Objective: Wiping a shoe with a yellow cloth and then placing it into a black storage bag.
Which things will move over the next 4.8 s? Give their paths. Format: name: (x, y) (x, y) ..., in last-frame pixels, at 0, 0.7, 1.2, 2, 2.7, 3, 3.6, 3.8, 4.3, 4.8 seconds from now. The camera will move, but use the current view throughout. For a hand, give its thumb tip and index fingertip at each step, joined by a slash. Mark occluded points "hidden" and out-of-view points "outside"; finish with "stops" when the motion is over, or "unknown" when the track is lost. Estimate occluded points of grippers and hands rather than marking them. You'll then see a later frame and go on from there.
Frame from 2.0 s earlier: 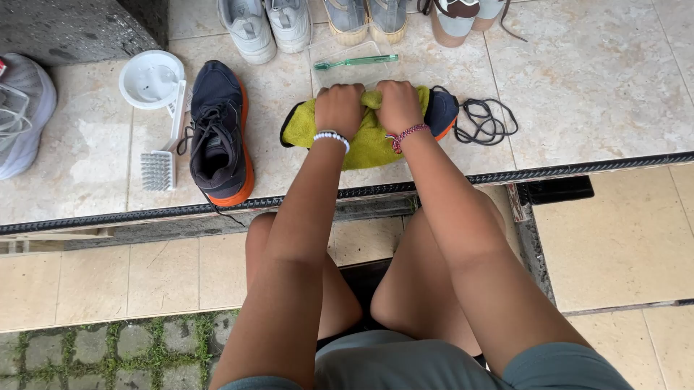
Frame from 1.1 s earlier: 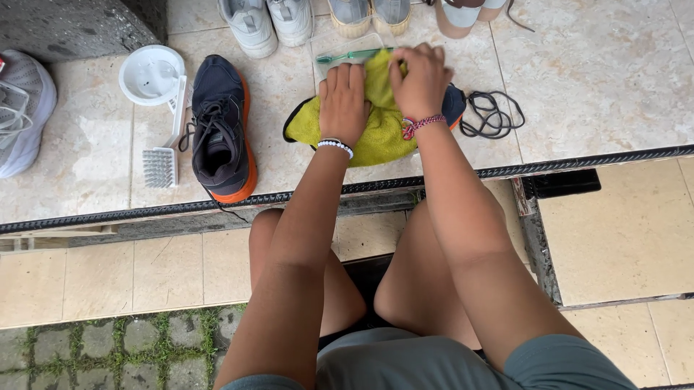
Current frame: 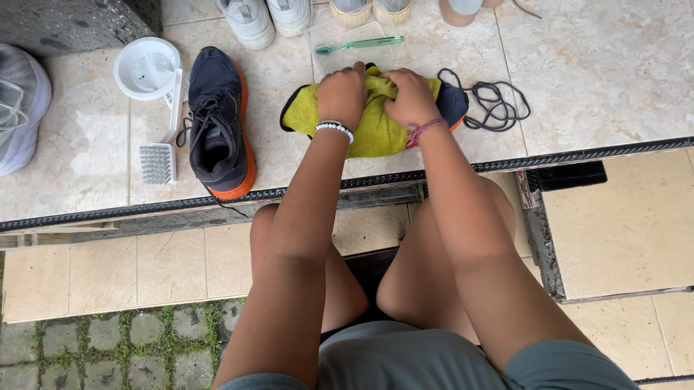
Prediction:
yellow and grey cloth: (371, 119) (371, 121) (380, 112) (364, 89) (395, 59) (414, 58) (391, 117) (393, 114) (387, 102) (364, 102)
navy sneaker with orange sole: (396, 115) (395, 116) (409, 111) (400, 99) (390, 96) (394, 109) (399, 134) (401, 128) (409, 108) (408, 109)
left hand: (353, 85)/(354, 80) (363, 97)/(364, 75) (341, 97)/(340, 89) (308, 97)/(316, 95) (335, 90)/(331, 83) (328, 92)/(332, 80) (331, 118)/(327, 106) (344, 127)/(332, 108) (355, 132)/(321, 100) (350, 139)/(324, 105)
right hand: (388, 100)/(382, 77) (384, 93)/(383, 80) (361, 111)/(351, 73) (379, 43)/(387, 58) (441, 37)/(418, 33) (450, 50)/(445, 35) (318, 125)/(324, 85) (312, 117)/(324, 83) (317, 84)/(335, 87) (334, 91)/(353, 84)

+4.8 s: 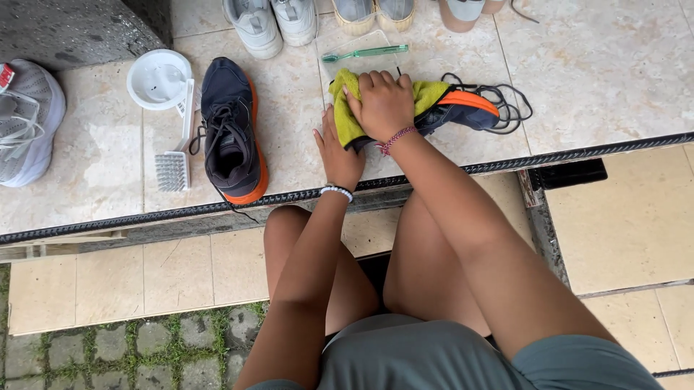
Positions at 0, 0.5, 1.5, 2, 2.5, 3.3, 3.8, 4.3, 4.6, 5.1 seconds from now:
yellow and grey cloth: (374, 105) (388, 100) (392, 101) (380, 100) (376, 95) (351, 96) (405, 93) (415, 76) (406, 82) (419, 75)
navy sneaker with orange sole: (418, 110) (418, 109) (419, 116) (420, 106) (419, 106) (402, 108) (384, 118) (385, 103) (381, 116) (385, 114)
left hand: (360, 141)/(334, 110) (314, 70)/(316, 51) (382, 130)/(342, 88) (378, 122)/(352, 96) (360, 122)/(349, 85) (355, 125)/(335, 93) (369, 87)/(363, 93) (368, 72)/(361, 83) (362, 86)/(360, 95) (367, 82)/(362, 92)
right hand: (345, 96)/(364, 88) (348, 91)/(365, 90) (396, 84)/(408, 83) (363, 75)/(380, 86) (392, 98)/(385, 69) (373, 99)/(348, 66) (390, 104)/(401, 74) (397, 39)/(413, 61) (408, 56)/(421, 87) (405, 69)/(425, 86)

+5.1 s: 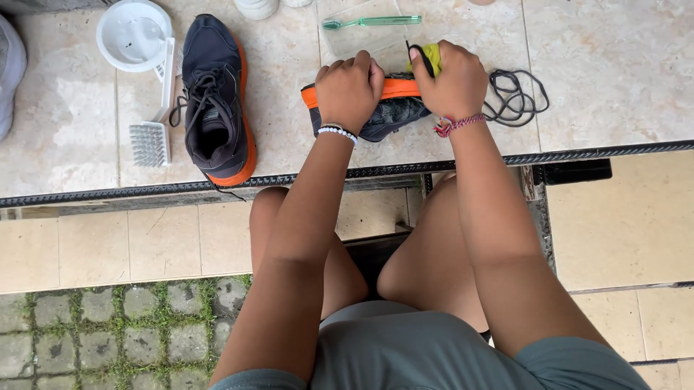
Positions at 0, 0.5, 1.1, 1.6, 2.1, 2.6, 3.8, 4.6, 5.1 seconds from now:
yellow and grey cloth: (429, 61) (474, 35) (442, 72) (436, 106) (437, 120) (426, 129) (421, 128) (424, 129) (447, 125)
navy sneaker with orange sole: (388, 103) (389, 90) (386, 86) (384, 87) (387, 89) (386, 90) (391, 90) (390, 91) (394, 97)
left hand: (370, 64)/(364, 76) (378, 52)/(361, 72) (369, 48)/(359, 67) (371, 48)/(360, 66) (371, 49)/(361, 67) (370, 52)/(361, 67) (370, 49)/(360, 68) (368, 51)/(360, 68) (372, 61)/(365, 76)
right hand: (415, 52)/(435, 74) (456, 59)/(466, 19) (436, 66)/(449, 61) (467, 67)/(462, 92) (489, 48)/(474, 51) (444, 61)/(458, 93) (419, 93)/(432, 60) (438, 99)/(466, 69) (470, 61)/(473, 91)

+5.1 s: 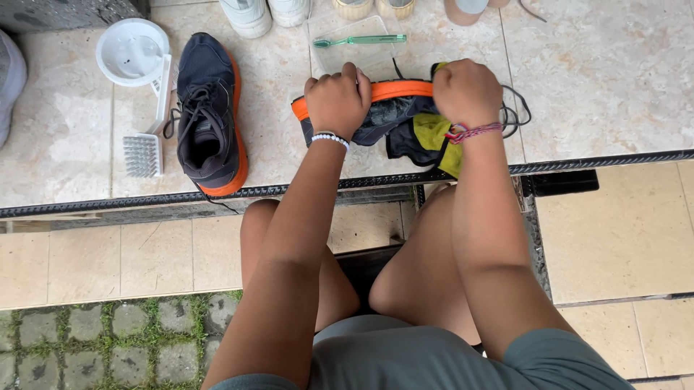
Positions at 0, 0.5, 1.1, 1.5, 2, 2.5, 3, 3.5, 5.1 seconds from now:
yellow and grey cloth: (430, 134) (407, 137) (414, 122) (418, 112) (411, 111) (411, 95) (408, 98) (414, 111) (374, 79)
navy sneaker with orange sole: (380, 108) (376, 114) (378, 108) (377, 107) (373, 97) (369, 95) (364, 103) (364, 104) (388, 110)
left hand: (357, 74)/(351, 88) (358, 79)/(351, 90) (356, 77)/(350, 91) (355, 73)/(349, 87) (357, 64)/(348, 82) (353, 60)/(342, 78) (350, 64)/(338, 83) (354, 69)/(340, 88) (405, 107)/(409, 90)
right hand: (450, 73)/(454, 101) (397, 72)/(399, 98) unknown

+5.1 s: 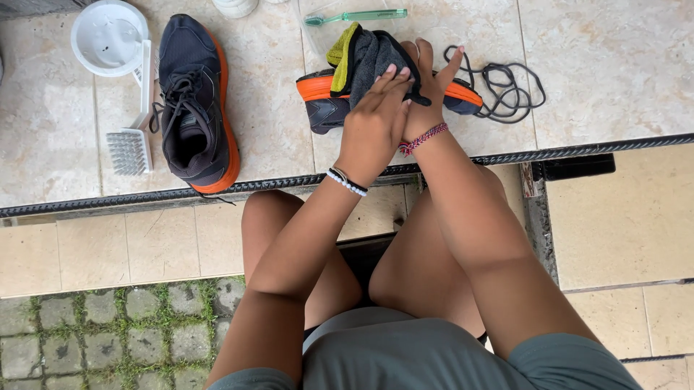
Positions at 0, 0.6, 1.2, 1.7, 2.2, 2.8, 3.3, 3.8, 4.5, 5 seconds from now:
yellow and grey cloth: (372, 67) (369, 66) (374, 69) (364, 83) (346, 90) (457, 67) (428, 100) (419, 106) (431, 65) (411, 81)
navy sneaker with orange sole: (388, 100) (389, 99) (390, 101) (388, 94) (389, 107) (383, 102) (386, 88) (385, 93) (410, 79) (405, 84)
left hand: (406, 100)/(411, 81) (398, 101)/(405, 90) (407, 83)/(395, 107) (399, 62)/(384, 66) (324, 46)/(331, 67) (356, 72)/(276, 40) (373, 93)/(316, 42) (321, 68)/(324, 65) (386, 131)/(345, 63) (361, 122)/(353, 76)
right hand: (387, 69)/(393, 56) (382, 77)/(379, 65) (388, 82)/(384, 67) (398, 71)/(404, 71) (374, 70)/(375, 40) outside (387, 63)/(399, 66) (381, 77)/(379, 67) (368, 72)/(359, 51) (366, 113)/(349, 93)

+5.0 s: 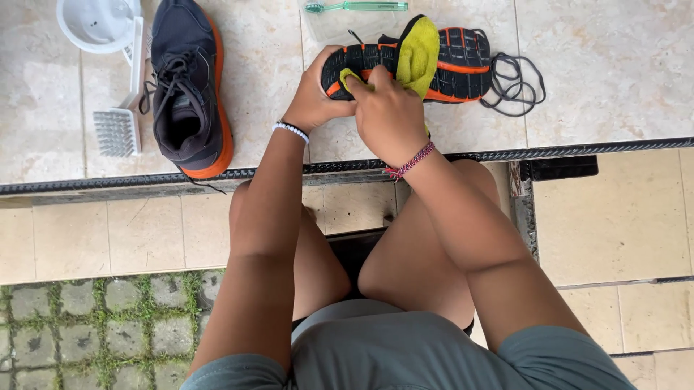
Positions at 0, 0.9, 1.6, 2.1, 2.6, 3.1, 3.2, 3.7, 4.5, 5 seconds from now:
yellow and grey cloth: (412, 67) (407, 89) (400, 96) (394, 97) (390, 102) (396, 103) (389, 103) (383, 106) (388, 118) (382, 105)
left hand: (360, 106)/(354, 58) (363, 106)/(347, 58) (329, 52)/(338, 64) (335, 46)/(346, 42) (325, 33)/(330, 32) (340, 31)/(343, 37) (337, 34)/(342, 40) (316, 31)/(326, 63) (323, 51)/(334, 56) (322, 65)/(328, 78)
right hand: (365, 97)/(350, 76) (363, 88)/(335, 76) (369, 77)/(348, 58) (391, 58)/(361, 64) (397, 70)/(373, 74) (413, 66)/(385, 73) (395, 75)/(367, 81) (394, 79)/(346, 68) (408, 74)/(374, 80) (359, 73)/(340, 61)

